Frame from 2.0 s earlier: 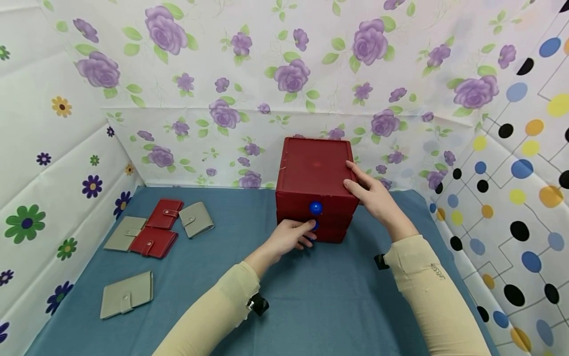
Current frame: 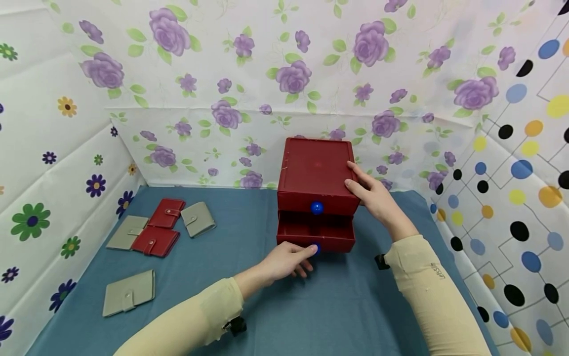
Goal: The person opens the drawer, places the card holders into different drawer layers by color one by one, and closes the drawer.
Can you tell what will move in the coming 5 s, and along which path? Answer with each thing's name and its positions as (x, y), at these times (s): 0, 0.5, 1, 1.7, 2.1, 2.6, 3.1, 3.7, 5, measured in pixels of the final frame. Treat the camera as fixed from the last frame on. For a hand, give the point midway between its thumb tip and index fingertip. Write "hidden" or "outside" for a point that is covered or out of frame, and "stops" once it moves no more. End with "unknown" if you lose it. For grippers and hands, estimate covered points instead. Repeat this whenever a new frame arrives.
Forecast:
left hand: (312, 251) (312, 257) (312, 261) (310, 263) (296, 273) (238, 268) (187, 268) (148, 281) (143, 287)

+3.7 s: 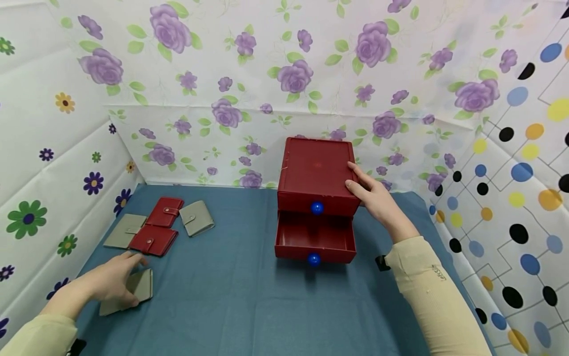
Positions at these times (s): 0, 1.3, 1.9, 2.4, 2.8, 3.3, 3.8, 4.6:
grey card holder: (126, 293) (128, 289) (134, 281) (145, 269) (161, 258) (187, 242) (218, 232) (262, 230)
left hand: (146, 280) (141, 287) (145, 279) (156, 269) (170, 255) (192, 240) (223, 231) (265, 231)

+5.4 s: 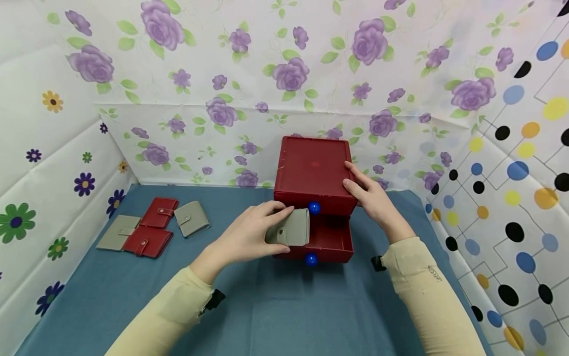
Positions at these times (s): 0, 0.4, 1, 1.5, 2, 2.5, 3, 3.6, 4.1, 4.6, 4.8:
grey card holder: (287, 227) (298, 230) (296, 233) (297, 232) (296, 241) stops
left hand: (289, 228) (298, 230) (296, 234) (297, 233) (295, 233) (294, 233) (281, 232) (228, 222) (192, 227) (184, 215) (186, 212)

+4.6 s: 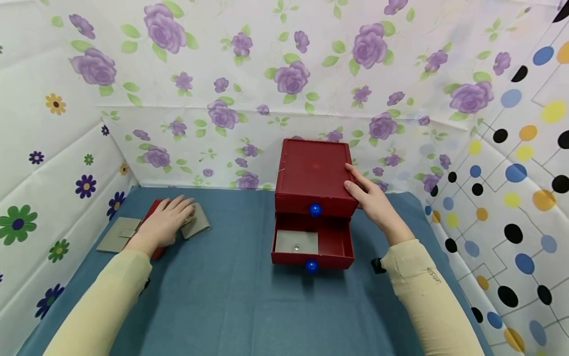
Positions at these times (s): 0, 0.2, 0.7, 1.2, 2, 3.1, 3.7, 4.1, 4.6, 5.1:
grey card holder: (193, 221) (193, 221) (194, 222) (194, 223) (199, 226) (226, 227) (232, 233) (238, 231) (249, 228) (264, 228)
left hand: (185, 217) (187, 214) (193, 214) (193, 216) (196, 223) (226, 229) (231, 235) (237, 232) (247, 230) (262, 231)

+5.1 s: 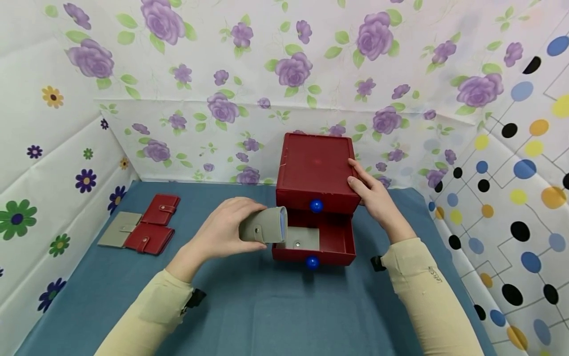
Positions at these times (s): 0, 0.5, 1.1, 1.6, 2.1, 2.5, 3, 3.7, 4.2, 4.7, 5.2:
grey card holder: (264, 225) (287, 229) (314, 231) (321, 234) (330, 235) (327, 240) stops
left hand: (263, 227) (283, 230) (310, 232) (317, 234) (325, 234) (326, 236) (324, 237) (310, 233) (283, 227) (227, 220) (176, 217)

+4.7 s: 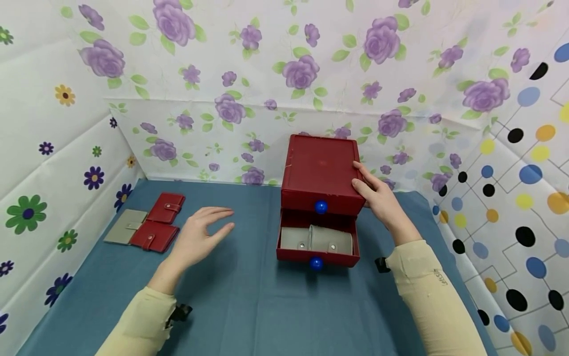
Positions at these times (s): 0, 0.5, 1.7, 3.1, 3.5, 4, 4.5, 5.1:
left hand: (232, 219) (182, 215) (131, 220) (130, 231) stops

